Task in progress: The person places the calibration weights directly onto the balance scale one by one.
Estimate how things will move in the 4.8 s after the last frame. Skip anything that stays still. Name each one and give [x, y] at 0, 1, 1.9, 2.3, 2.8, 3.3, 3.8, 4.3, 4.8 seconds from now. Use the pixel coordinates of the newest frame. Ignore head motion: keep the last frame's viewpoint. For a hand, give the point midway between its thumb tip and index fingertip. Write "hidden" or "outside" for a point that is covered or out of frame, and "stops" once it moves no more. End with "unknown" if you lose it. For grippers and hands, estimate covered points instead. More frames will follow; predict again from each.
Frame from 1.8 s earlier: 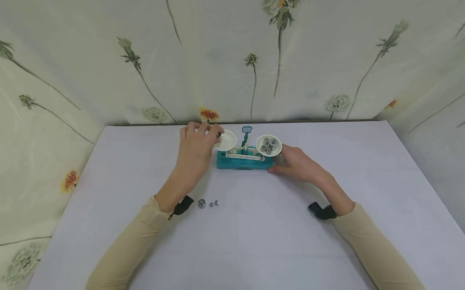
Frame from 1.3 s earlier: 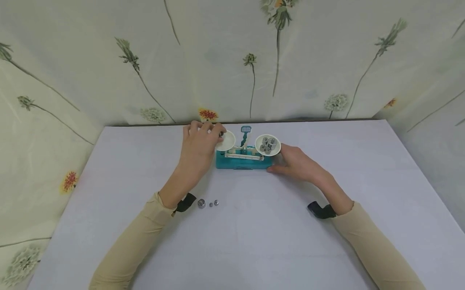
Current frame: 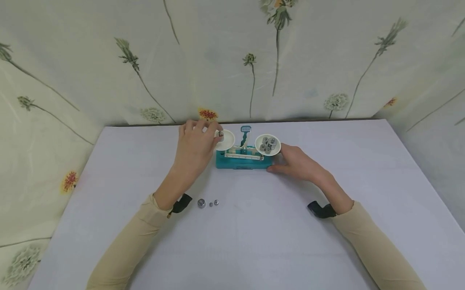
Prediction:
left hand: [231, 135] [224, 150] [229, 170] [233, 180] [232, 188] [230, 194] [229, 192] [227, 196] [228, 191]

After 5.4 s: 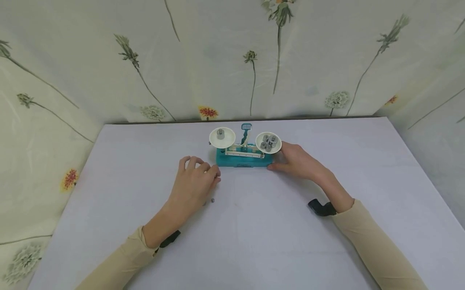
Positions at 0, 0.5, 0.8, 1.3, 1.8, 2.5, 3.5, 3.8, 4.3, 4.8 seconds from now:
medium silver calibration weight: [217, 178] [216, 167] [216, 160] [218, 148] [218, 139] stops
left hand: [227, 177] [226, 167] [226, 160] [227, 147] [228, 139] [229, 139] [225, 143] [223, 145] [221, 152] [222, 163]

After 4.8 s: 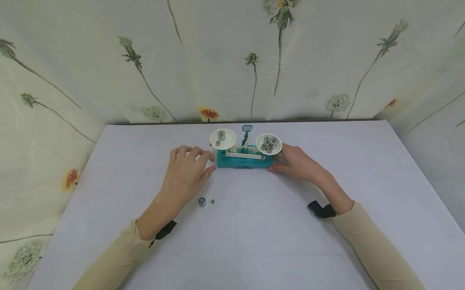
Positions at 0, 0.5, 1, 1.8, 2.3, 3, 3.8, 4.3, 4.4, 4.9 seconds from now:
tiny silver calibration weight: [213, 201] [213, 201] [213, 201] hidden hidden hidden hidden [217, 175] [216, 173] [214, 163]
left hand: [222, 164] [226, 178] [227, 185] [226, 196] [224, 196] [225, 196] [224, 182] [225, 175] [224, 174] [223, 162]

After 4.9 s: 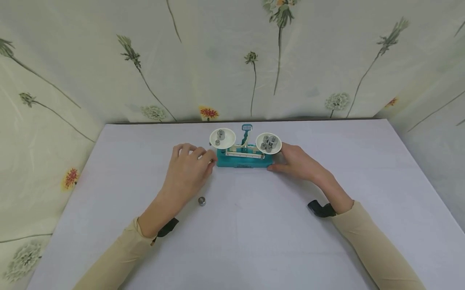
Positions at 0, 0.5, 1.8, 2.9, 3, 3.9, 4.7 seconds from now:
tiny silver calibration weight: [214, 162] [218, 148] [224, 140] stops
left hand: [222, 161] [228, 148] [234, 141] [231, 153] [231, 154] [228, 170] [226, 181]

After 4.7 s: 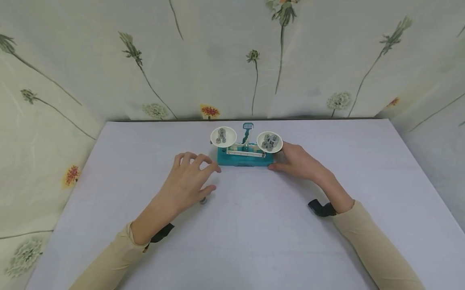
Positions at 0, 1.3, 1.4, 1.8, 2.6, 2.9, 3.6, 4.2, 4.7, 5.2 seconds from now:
large silver calibration weight: [203, 200] [203, 200] [202, 196] [205, 191] [208, 186] [210, 183] [216, 177] [219, 163] [222, 151] [223, 146]
left hand: [226, 179] [216, 191] [216, 191] [218, 189] [219, 185] [219, 184] [225, 175] [229, 161] [230, 151] [234, 145]

